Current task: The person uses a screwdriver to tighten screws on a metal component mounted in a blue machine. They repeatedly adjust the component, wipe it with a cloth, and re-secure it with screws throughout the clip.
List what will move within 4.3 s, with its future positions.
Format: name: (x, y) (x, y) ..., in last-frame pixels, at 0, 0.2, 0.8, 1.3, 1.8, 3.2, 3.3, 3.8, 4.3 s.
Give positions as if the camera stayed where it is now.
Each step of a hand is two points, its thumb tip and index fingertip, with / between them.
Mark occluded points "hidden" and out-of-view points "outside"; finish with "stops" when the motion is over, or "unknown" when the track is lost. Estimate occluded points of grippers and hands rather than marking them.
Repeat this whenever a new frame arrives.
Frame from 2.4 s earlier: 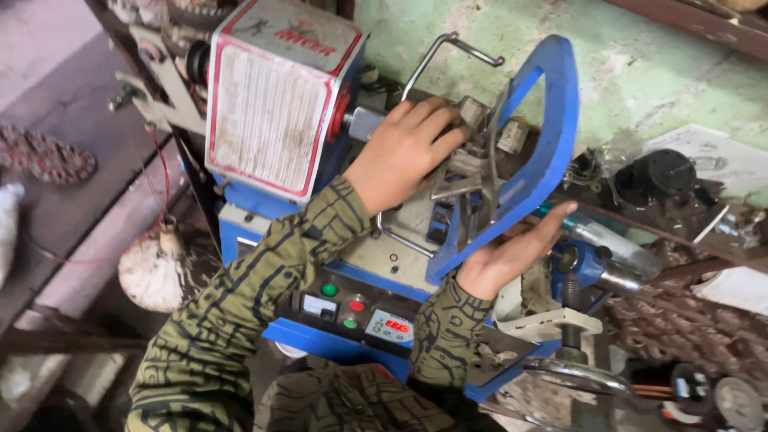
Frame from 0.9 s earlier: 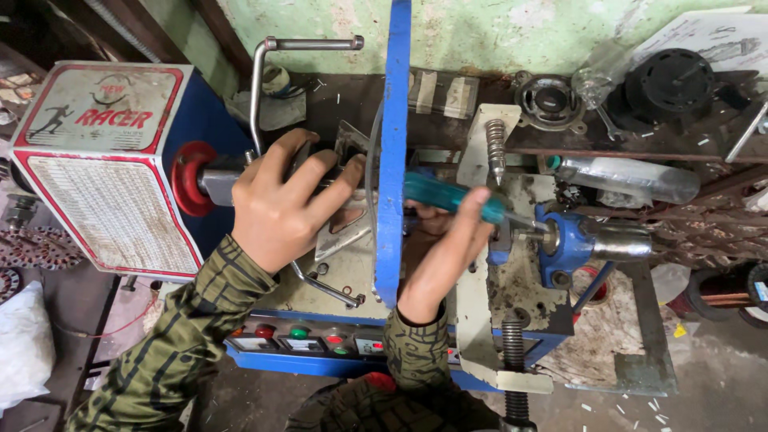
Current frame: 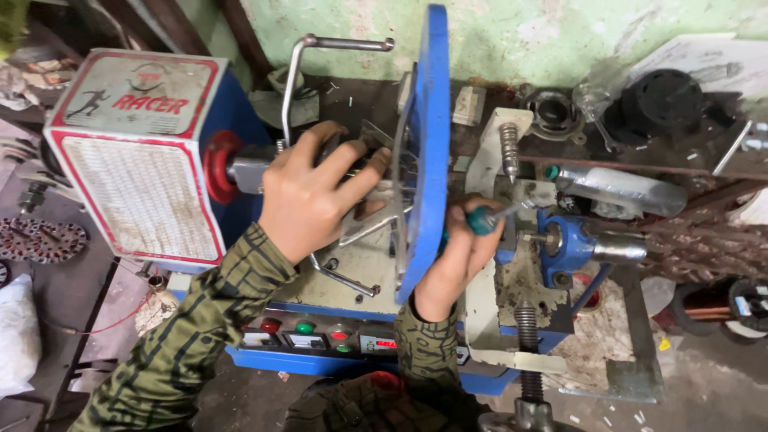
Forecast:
teal-handled screwdriver: (484, 220) (476, 196) hidden hidden hidden (392, 384) (396, 384) (395, 261) (394, 249)
dark round metal component: (354, 168) (359, 163) (368, 152) (363, 157) (355, 167) (391, 157) (392, 158) (402, 157) (399, 156)
left hand: (379, 198)/(384, 154) (381, 196)/(381, 148) (364, 175)/(377, 130) (372, 187)/(390, 144) (352, 200)/(378, 145) (384, 184)/(397, 145) (389, 185)/(402, 146) (397, 177)/(406, 148) (395, 180)/(403, 147)
right hand: (459, 215)/(467, 205) (436, 189)/(440, 173) (447, 207)/(441, 162) (452, 183)/(440, 165) (443, 180)/(439, 171) (387, 411)/(400, 375) (392, 401)/(413, 386) (402, 286)/(411, 276) (398, 276)/(410, 270)

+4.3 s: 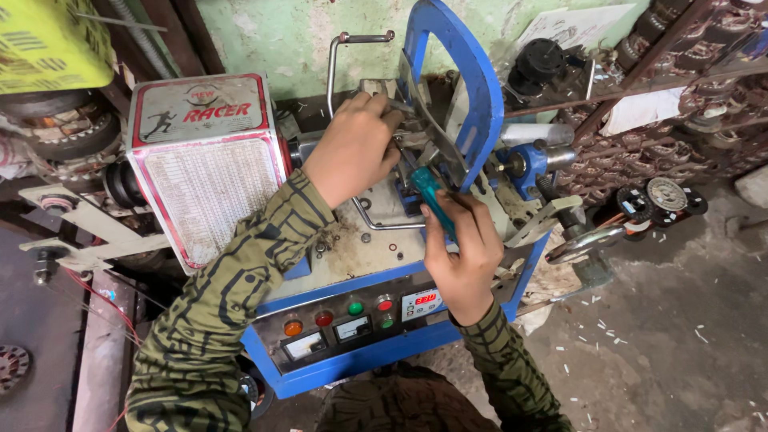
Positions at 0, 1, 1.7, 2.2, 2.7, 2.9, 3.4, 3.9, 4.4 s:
dark round metal component: (390, 132) (394, 137) (403, 138) stops
left hand: (392, 153)/(391, 125) (394, 153)/(397, 119) (404, 155)/(406, 124) stops
right hand: (432, 210)/(442, 198) (432, 205)/(442, 200) (422, 212)/(429, 184) (440, 202)/(444, 191) (416, 208)/(429, 191) (415, 209)/(428, 192) (422, 204)/(434, 198) (423, 204)/(438, 184) (425, 205)/(438, 184)

